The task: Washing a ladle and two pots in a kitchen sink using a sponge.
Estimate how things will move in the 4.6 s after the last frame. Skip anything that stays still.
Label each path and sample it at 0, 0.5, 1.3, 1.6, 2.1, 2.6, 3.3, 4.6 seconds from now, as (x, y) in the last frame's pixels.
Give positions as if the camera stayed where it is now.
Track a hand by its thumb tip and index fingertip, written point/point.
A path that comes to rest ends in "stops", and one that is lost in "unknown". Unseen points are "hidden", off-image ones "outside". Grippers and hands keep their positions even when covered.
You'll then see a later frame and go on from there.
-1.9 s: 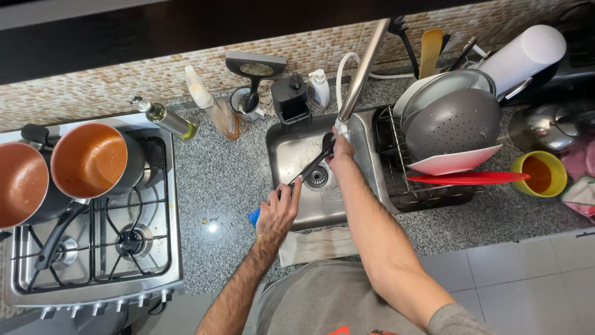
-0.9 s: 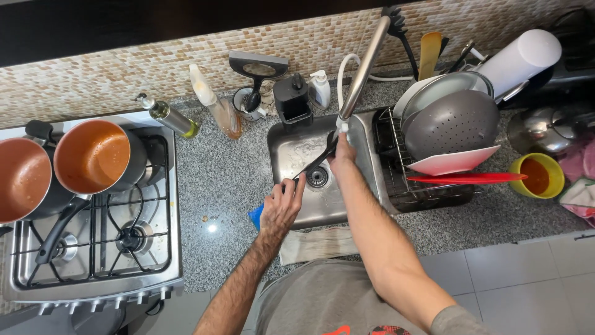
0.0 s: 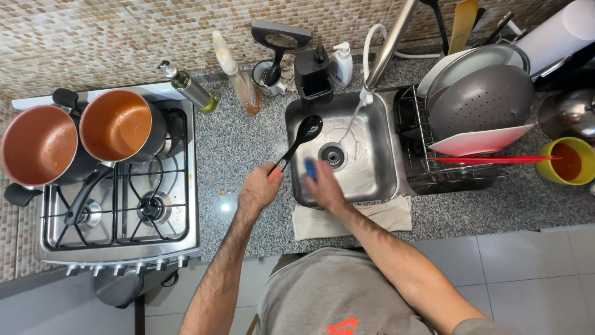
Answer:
black plastic ladle: (293, 148) (321, 182) (322, 181) (324, 180) (324, 176) (333, 168) (332, 165) (342, 175)
blue sponge: (311, 169) (347, 148) (341, 172) (344, 168) (343, 168) (351, 160) (376, 138) (375, 157)
left hand: (283, 177)/(278, 170) (302, 202)/(301, 193) (300, 194)/(299, 188) (296, 193)/(293, 188) (293, 191)/(291, 184) (318, 199)/(313, 189) (307, 190)/(306, 178) (324, 205)/(319, 192)
right hand: (302, 178)/(308, 160) (340, 152)/(352, 140) (345, 183)/(333, 158) (352, 173)/(345, 159) (352, 173)/(337, 157) (347, 152)/(361, 145) (364, 143)/(374, 123) (385, 135)/(372, 133)

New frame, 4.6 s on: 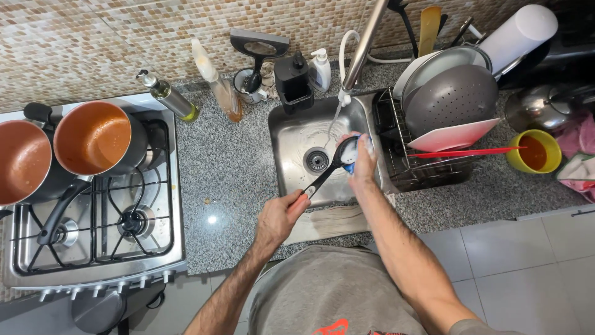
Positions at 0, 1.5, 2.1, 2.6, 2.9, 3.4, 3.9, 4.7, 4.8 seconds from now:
black plastic ladle: (325, 174) (335, 176) (319, 183) (315, 173) (279, 164) (293, 154) (303, 140) stops
blue sponge: (356, 154) (344, 151) (330, 169) (350, 157) (295, 174) (276, 178) (257, 183) stops
left hand: (310, 205)/(304, 193) (322, 207)/(315, 198) (301, 205)/(299, 192) (297, 201)/(288, 190) (274, 195)/(263, 192) (286, 177)/(280, 178) (292, 151)/(288, 153) stops
right hand: (364, 133)/(352, 133) (341, 153)/(351, 134) (343, 172)/(331, 166) (339, 152)/(346, 156) (314, 157)/(295, 168) (330, 134)/(319, 131) (319, 120)/(308, 124) (317, 111)/(309, 116) (324, 101)/(311, 108)

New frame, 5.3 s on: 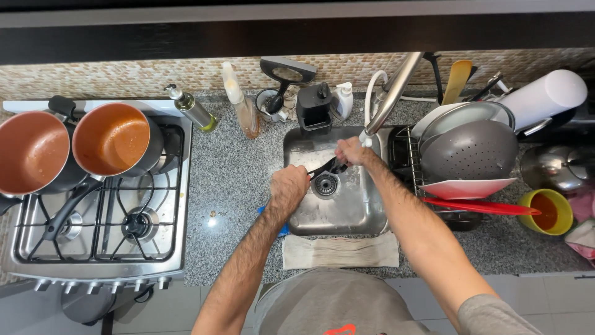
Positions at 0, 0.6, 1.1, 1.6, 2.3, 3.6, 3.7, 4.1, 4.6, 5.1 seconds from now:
black plastic ladle: (320, 170) (336, 160) (321, 161) (345, 170) (505, 86) hidden hidden hidden hidden hidden
blue sponge: (273, 222) (273, 222) (273, 222) (273, 222) (273, 222) (320, 216) (323, 216) (314, 217) (294, 224) (245, 233)
copper-lined saucepan with long black handle: (115, 140) (115, 140) (115, 140) (115, 140) (115, 140) (115, 140) (115, 140) (115, 140) (122, 147) (172, 187)
left hand: (305, 181)/(300, 182) (312, 172)/(317, 164) (296, 185)/(293, 174) (316, 196)/(320, 186) (306, 213)/(308, 203) (321, 233)/(306, 192) (290, 223)/(283, 198) (168, 198)/(164, 186) (123, 199)/(109, 204) (155, 252)/(140, 260)
right hand: (339, 141)/(337, 154) (345, 142)/(344, 151) (342, 149)/(347, 142) (363, 156)/(367, 143) (541, 67)/(572, 49) (322, 195)/(323, 196) (336, 188)/(328, 194) (333, 185)/(316, 196) (287, 212)/(291, 207) (230, 247)/(244, 210)

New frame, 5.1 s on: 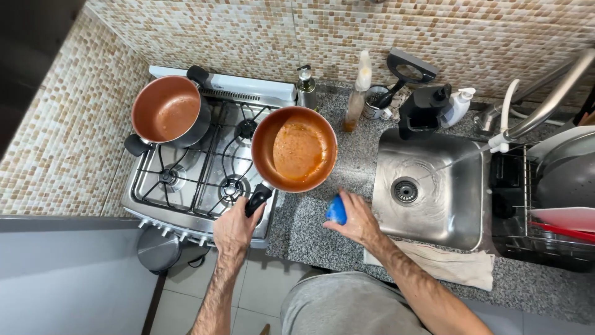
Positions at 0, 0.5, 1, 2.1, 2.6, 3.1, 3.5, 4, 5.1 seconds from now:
copper-lined saucepan with long black handle: (294, 150) (345, 166) (399, 183) (428, 188) (466, 185) (453, 167) (472, 162) (457, 181) (438, 159)
left hand: (263, 205)/(247, 209) (307, 220)/(287, 225) (349, 234)/(337, 230) (376, 231)/(361, 231) (417, 219)/(401, 216) (399, 208)/(386, 206) (416, 200)/(402, 197) (406, 218)/(393, 215) (403, 209)/(394, 205)
right hand: (322, 220)/(338, 189) (438, 202)/(434, 194) (466, 150)/(462, 149) (481, 151)/(481, 122) (497, 188)/(501, 183) (489, 184)/(496, 162) (509, 183)/(519, 157) (488, 204)/(497, 180) (465, 168)/(452, 159)

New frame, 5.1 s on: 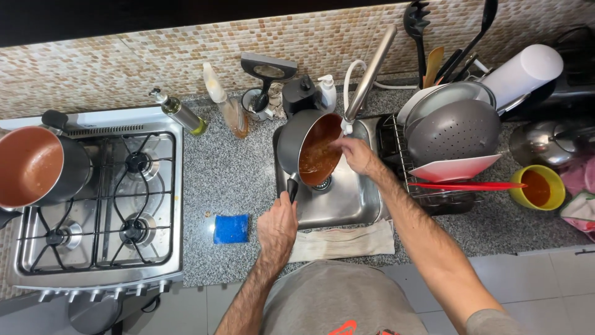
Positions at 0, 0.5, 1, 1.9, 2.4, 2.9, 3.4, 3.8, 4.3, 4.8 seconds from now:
blue sponge: (232, 229) (232, 229) (232, 229) (232, 229) (251, 238) (307, 121) (308, 100) (316, 100) (315, 100) (316, 146)
copper-lined saucepan with long black handle: (311, 149) (304, 151) (303, 158) (270, 163) (259, 174) (244, 177) stops
left hand: (294, 204)/(286, 202) (286, 209)/(277, 199) (264, 218)/(267, 200) (258, 234)/(249, 220) (241, 237)/(241, 230) (231, 238)/(233, 238) (244, 157)/(254, 134) (299, 98)/(314, 87) (299, 94)/(304, 95) (233, 220)/(211, 203)
right hand: (342, 148)/(332, 143) (353, 189)/(340, 182) (349, 210)/(346, 206) (264, 230)/(267, 224) (255, 246)/(260, 226) (315, 120)/(311, 118) (316, 105)/(322, 106) (321, 107)/(321, 107) (319, 108)/(319, 106) (330, 155)/(325, 152)

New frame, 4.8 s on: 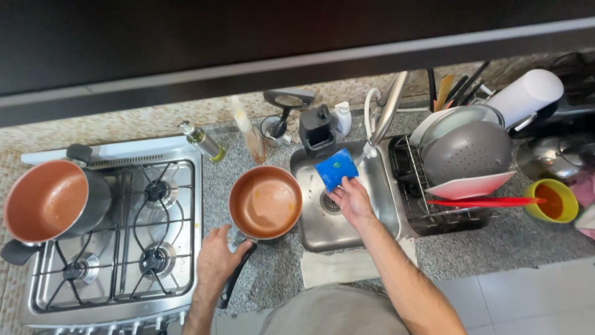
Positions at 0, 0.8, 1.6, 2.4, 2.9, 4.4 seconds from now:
blue sponge: (337, 170) (281, 205) (293, 210) (289, 243) hidden (316, 221)
copper-lined saucepan with long black handle: (266, 203) (280, 210) (280, 213) (288, 213) (309, 211) (336, 203)
left hand: (251, 245)/(228, 228) (265, 254)/(249, 255) (257, 251)/(244, 252) (262, 249)/(245, 253) (265, 220)/(256, 207) (311, 174)/(298, 201)
right hand: (344, 178)/(339, 174) (294, 204)/(293, 200) (299, 204)/(298, 205) (292, 243)/(302, 244) (298, 247)/(310, 241) (312, 219)/(300, 198)

